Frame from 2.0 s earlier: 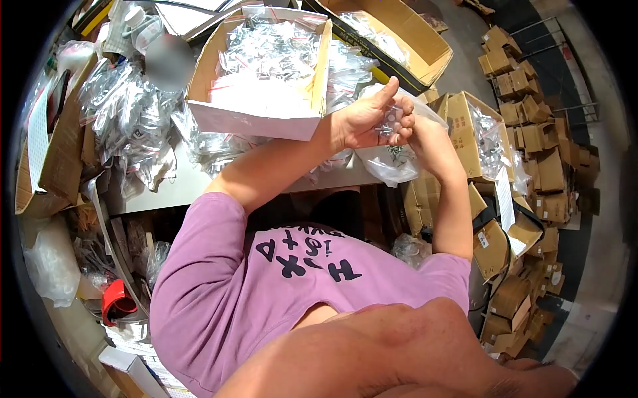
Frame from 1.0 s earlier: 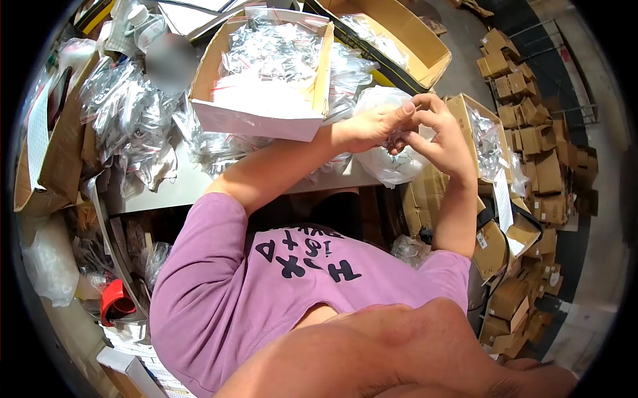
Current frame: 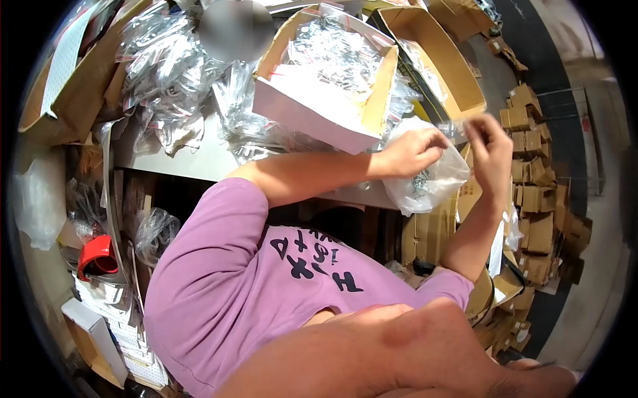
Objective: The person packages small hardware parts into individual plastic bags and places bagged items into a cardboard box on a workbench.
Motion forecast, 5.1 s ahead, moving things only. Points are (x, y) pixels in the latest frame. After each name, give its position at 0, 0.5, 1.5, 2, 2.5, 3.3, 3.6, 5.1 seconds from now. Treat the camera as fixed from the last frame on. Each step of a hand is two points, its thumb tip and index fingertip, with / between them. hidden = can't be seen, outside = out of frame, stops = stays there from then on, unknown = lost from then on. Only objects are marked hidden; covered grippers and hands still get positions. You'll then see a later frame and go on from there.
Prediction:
small clear zip bag: hidden hidden (314, 68) (441, 150) (437, 161) (435, 164) (437, 170) (432, 164)
pinch of small silver screws: hidden hidden hidden hidden hidden hidden (438, 175) (447, 164)
left hand: (441, 150)/(442, 146) (446, 162)/(451, 154) (450, 168)/(454, 153) (444, 127)/(449, 141) (440, 153)/(443, 153) (441, 164)/(435, 161) (443, 169)/(444, 167) (433, 184)/(427, 169)
right hand: (469, 124)/(469, 122) (295, 71)/(292, 54) (312, 58)/(322, 60) (453, 150)/(455, 138) (442, 163)/(441, 159) (430, 175)/(432, 165) (443, 174)/(442, 166) (452, 168)/(452, 158)

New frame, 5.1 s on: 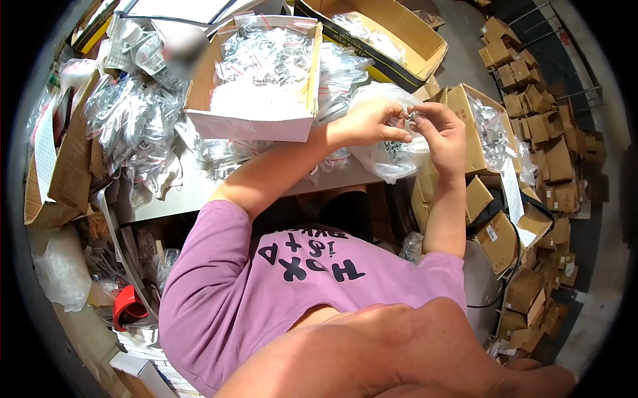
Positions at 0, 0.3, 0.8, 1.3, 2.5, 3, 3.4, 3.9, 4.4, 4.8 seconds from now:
small clear zip bag: (399, 122) (397, 123) (396, 120) (382, 118) (395, 128) (405, 128) (403, 132) (334, 12) hidden hidden
small clear zip bag: hidden hidden hidden hidden hidden hidden hidden hidden (240, 96) (295, 60)
left hand: (407, 143)/(397, 129) (405, 143)/(407, 130) (406, 137)/(403, 128) (393, 78)/(392, 113) (405, 155)/(401, 139) (407, 120)/(404, 120) (406, 119)/(401, 122) (404, 119)/(402, 114) (409, 126)/(419, 111) (404, 116)/(405, 108)
right hand: (418, 118)/(414, 108) (410, 117)/(405, 108) (413, 114)/(408, 106) (393, 142)/(398, 139) (404, 132)/(400, 120) (414, 127)/(416, 124) (410, 127)/(410, 126) (346, 10)/(347, 9) (237, 88)/(240, 81) (304, 52)/(289, 51)

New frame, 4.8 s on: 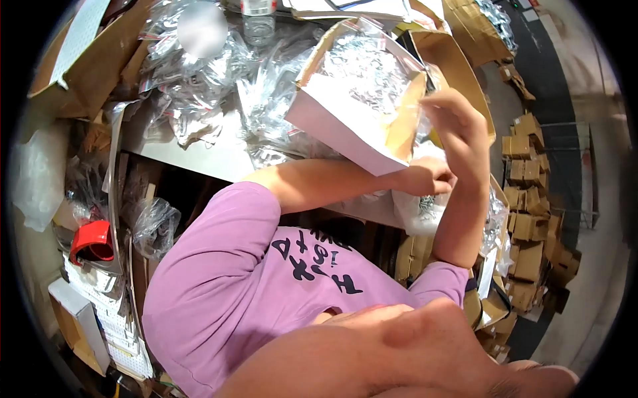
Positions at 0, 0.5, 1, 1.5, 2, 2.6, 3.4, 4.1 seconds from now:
small clear zip bag: (423, 111) (450, 192) (447, 197) (446, 199) (442, 190) stops
pinch of small silver screws: hidden hidden hidden hidden (452, 198) (449, 191) (461, 194) (457, 185)
left hand: (450, 188)/(452, 182) (448, 193)/(450, 189) (450, 190)/(445, 189) (447, 191)/(447, 188) (446, 203)/(440, 194) (440, 209)/(437, 190) (451, 205)/(441, 197) (459, 164)/(444, 196)
right hand: (433, 110)/(424, 102) (456, 193)/(461, 191) (426, 204)/(428, 191) (427, 202)/(429, 193) (453, 204)/(456, 198) (452, 197)/(453, 189) (465, 195)/(468, 187) (460, 187)/(463, 180)

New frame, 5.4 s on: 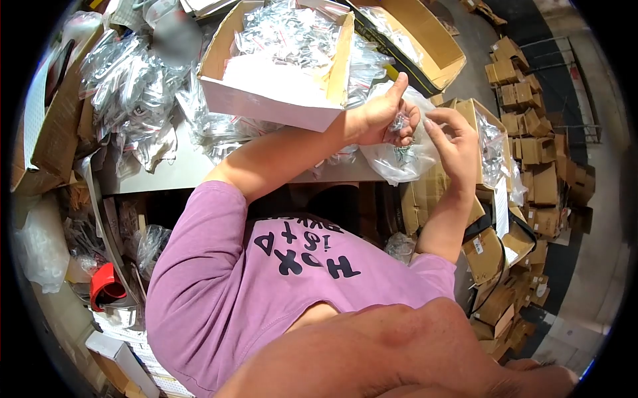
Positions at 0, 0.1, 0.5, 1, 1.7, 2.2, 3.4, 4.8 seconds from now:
small clear zip bag: (399, 123) (399, 125) (422, 131) (415, 143) (416, 133) (305, 13) hidden hidden
left hand: (401, 71)/(411, 125) (403, 73)/(416, 123) (431, 119)/(430, 120) (423, 125)/(420, 131) (419, 111)/(417, 118) (421, 106)/(418, 114) (423, 124)/(424, 119) (423, 133)/(424, 127)
right hand: (429, 125)/(429, 118) (417, 126)/(419, 117) (431, 127)/(434, 126) (425, 131)/(424, 133) (428, 121)/(428, 126) outside/(308, 1) (431, 122)/(434, 112) (432, 132)/(429, 123)

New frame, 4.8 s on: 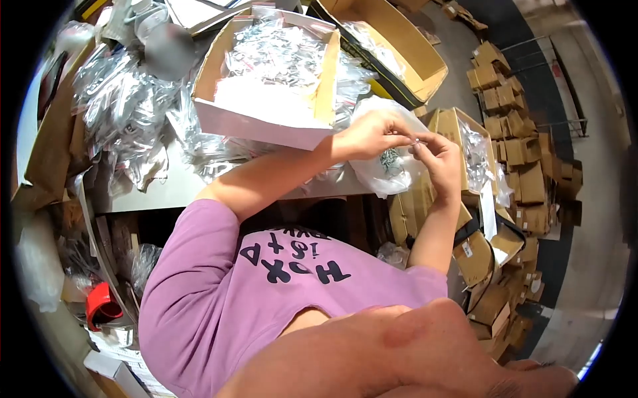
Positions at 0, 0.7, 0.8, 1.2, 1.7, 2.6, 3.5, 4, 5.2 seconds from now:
small clear zip bag: (409, 144) (400, 144) (400, 144) (402, 141) (385, 136) (385, 139) (404, 145) (403, 148) hidden
left hand: (408, 146)/(409, 140) (402, 162)/(398, 142) (403, 162)/(399, 142) (407, 156)/(400, 147) (396, 98)/(402, 128) (390, 94)/(407, 123) (409, 132)/(406, 133) (406, 135)/(401, 133) (410, 144)/(417, 131)
right hand: (416, 145)/(413, 135) (415, 150)/(412, 134) (417, 150)/(412, 136) (422, 145)/(421, 134) (388, 153)/(389, 150) (414, 140)/(413, 138) (416, 141)/(416, 138) (412, 142)/(413, 137) (235, 90)/(233, 77)

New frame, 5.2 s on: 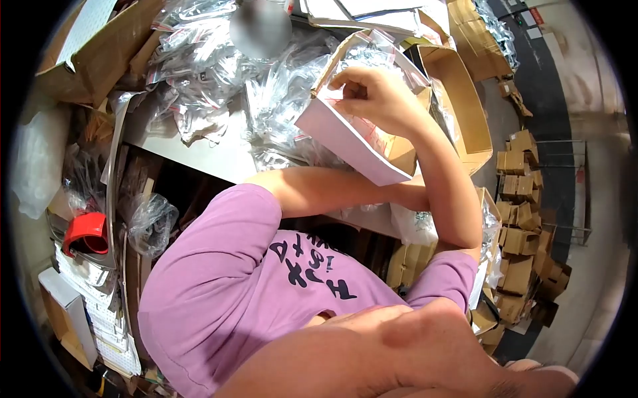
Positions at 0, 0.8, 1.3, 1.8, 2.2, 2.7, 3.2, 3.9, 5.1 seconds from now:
small clear zip bag: hidden (454, 163) (450, 202) (449, 210) (447, 210) (443, 207) (438, 206) (442, 200) (442, 194)
pinch of small silver screws: hidden hidden hidden hidden hidden (452, 213) (457, 212) hidden (439, 208)
left hand: (451, 211)/(458, 202) (451, 165)/(455, 187) (451, 196)/(452, 195) (453, 200)/(444, 201) (451, 201)/(443, 202) (448, 204)/(444, 202) (436, 215)/(436, 205) (447, 209)/(447, 201) (444, 205)/(440, 197)
right hand: (342, 103)/(342, 89) (470, 172)/(471, 171) (448, 212)/(448, 213) (419, 210)/(424, 201) (428, 208)/(431, 203) (454, 216)/(455, 210) (460, 217)/(461, 209) (425, 216)/(431, 212) (441, 214)/(441, 210)

